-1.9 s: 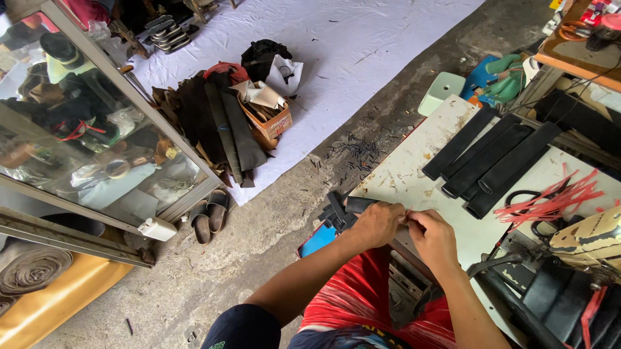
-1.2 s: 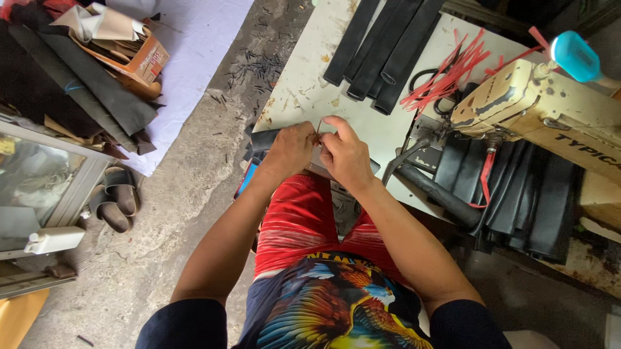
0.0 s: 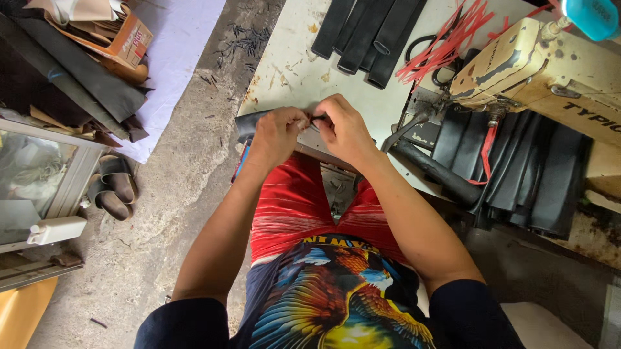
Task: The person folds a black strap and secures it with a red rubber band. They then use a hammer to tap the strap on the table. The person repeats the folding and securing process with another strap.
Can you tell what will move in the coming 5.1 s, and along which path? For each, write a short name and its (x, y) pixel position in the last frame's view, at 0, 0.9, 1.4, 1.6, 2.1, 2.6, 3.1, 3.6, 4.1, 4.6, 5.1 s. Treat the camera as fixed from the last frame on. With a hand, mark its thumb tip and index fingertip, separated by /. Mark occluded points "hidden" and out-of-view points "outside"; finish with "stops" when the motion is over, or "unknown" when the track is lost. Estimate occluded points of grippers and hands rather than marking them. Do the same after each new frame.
black leather strap: (307, 121) (306, 123) (306, 118) (304, 119) (307, 120) (307, 119) (307, 126) (306, 151) (306, 140) (293, 142) (298, 144)
red tie band: (312, 121) (308, 117) (310, 120) (310, 121) (311, 121) (310, 121) (307, 127) (307, 152) (318, 145) (300, 146) (305, 157)
left hand: (304, 125)/(307, 123) (300, 124)/(303, 122) (292, 121)/(295, 122) (291, 126)/(289, 126) (286, 129)/(288, 130) (286, 126)/(288, 128) (295, 130)/(288, 106) (299, 145)/(302, 153) (286, 173)/(279, 166) (279, 129)/(283, 124) (295, 136)/(297, 133)
right hand: (319, 122)/(318, 116) (314, 120)/(312, 123) (328, 120)/(325, 121) (330, 121)/(326, 122) (332, 110)/(335, 105) (323, 117)/(332, 121) (327, 138)/(338, 121) (315, 148)/(317, 144) (324, 153)/(323, 151) (314, 163)/(320, 163) (308, 164)/(301, 150)

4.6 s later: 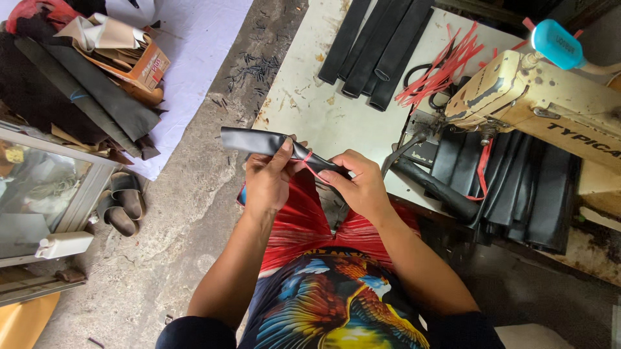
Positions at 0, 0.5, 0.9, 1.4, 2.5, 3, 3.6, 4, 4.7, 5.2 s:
black leather strap: (301, 154) (305, 155) (307, 164) (304, 163) (317, 129) (315, 127) stops
red tie band: (308, 158) (312, 167) (319, 175) (318, 177) (324, 134) (320, 130) stops
black-handled hammer: (423, 181) (423, 181) (423, 181) (423, 181) (423, 181) (407, 169) (426, 156) (359, 139) (342, 113) (327, 110)
left hand: (288, 143)/(291, 138) (303, 148)/(305, 146) (302, 160)/(307, 147) (303, 157)/(305, 143) (310, 117)/(296, 95) (341, 145)/(314, 119) (344, 140)/(302, 105) (339, 140)/(298, 104) (339, 141)/(290, 102) (339, 151)/(288, 102)
right hand: (320, 173)/(325, 173) (315, 174)/(309, 159) (325, 178)/(319, 169) (323, 175)/(316, 171) (336, 144)/(344, 133) (384, 168)/(396, 147) (400, 157)/(400, 157) (346, 142)/(352, 137) (332, 123)/(335, 115) (325, 119)/(336, 123)

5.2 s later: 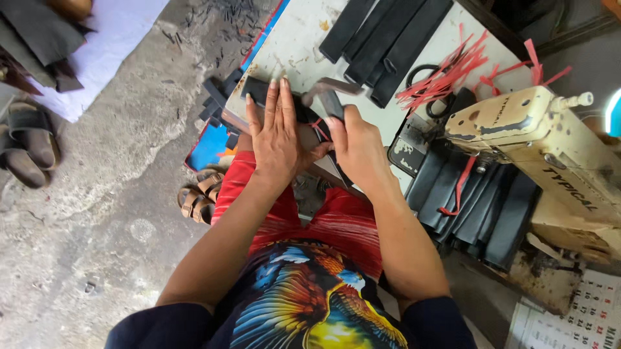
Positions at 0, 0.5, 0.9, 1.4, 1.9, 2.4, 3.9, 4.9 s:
black leather strap: (309, 117) (334, 143) (353, 159) (347, 143) (416, 218) (431, 222) (384, 197) (152, 116)
red tie band: (316, 124) (340, 151) (357, 168) (343, 146) (416, 223) (430, 228) (388, 201) (146, 108)
black-handled hammer: (334, 109) (369, 148) (356, 141) (393, 175) stops
left hand: (330, 152)/(285, 84) (338, 155)/(290, 86) (338, 155)/(292, 85) (291, 123)/(290, 112) (292, 144)/(308, 140) (307, 154)/(319, 147) (291, 145)/(296, 136) (184, 141)/(164, 121)
right hand: (332, 121)/(341, 126) (359, 162)/(361, 164) (354, 159)/(364, 162) (390, 186)/(407, 177) (338, 200)/(345, 185) (327, 199)/(343, 178) (334, 211)/(332, 209) (279, 171)/(292, 130)

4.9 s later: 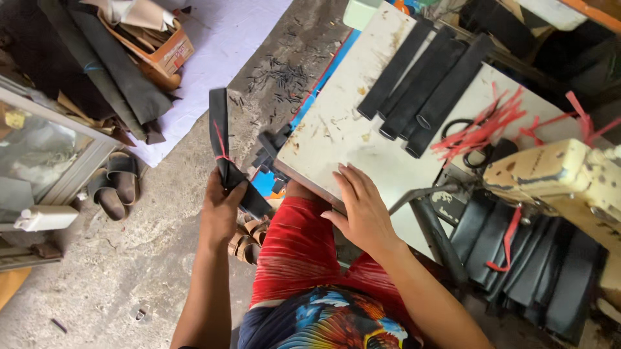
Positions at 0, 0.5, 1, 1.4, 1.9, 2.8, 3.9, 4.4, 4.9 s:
black leather strap: (225, 163) (225, 131) (265, 65) (272, 77) hidden hidden hidden hidden hidden
red tie band: (222, 157) (223, 126) (261, 65) (271, 68) hidden hidden hidden hidden hidden
black leather strap: (395, 69) (395, 69) (395, 69) (395, 69) (395, 69) (378, 98) (346, 181) (355, 174) (359, 162)
left hand: (243, 183)/(229, 167) (252, 161)/(251, 149) (312, 87)/(294, 82) (277, 180)/(274, 176) (291, 94)/(291, 86) (318, 160)/(332, 144) (309, 160)/(307, 155) (351, 192)/(342, 165) (357, 194)/(344, 160)
right hand: (321, 211)/(333, 174) (322, 195)/(304, 149) (322, 195)/(308, 152) (321, 193)/(305, 151) (332, 186)/(316, 151) (375, 211)/(382, 187) (374, 219)/(361, 197) (366, 187)/(374, 156) (359, 172)/(363, 153)

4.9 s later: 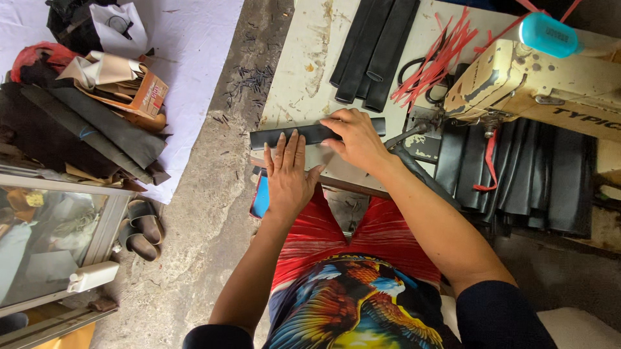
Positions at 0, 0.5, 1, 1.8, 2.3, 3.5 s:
left hand: (325, 164)/(302, 137) (324, 159)/(303, 133) (325, 162)/(302, 135) (314, 157)/(300, 133) (313, 155)/(300, 133) (305, 139)/(304, 132)
right hand: (324, 143)/(322, 124) (318, 141)/(317, 125) (318, 135)/(315, 131) (320, 135)/(322, 129) (318, 135)/(317, 122) (316, 127)/(318, 131)

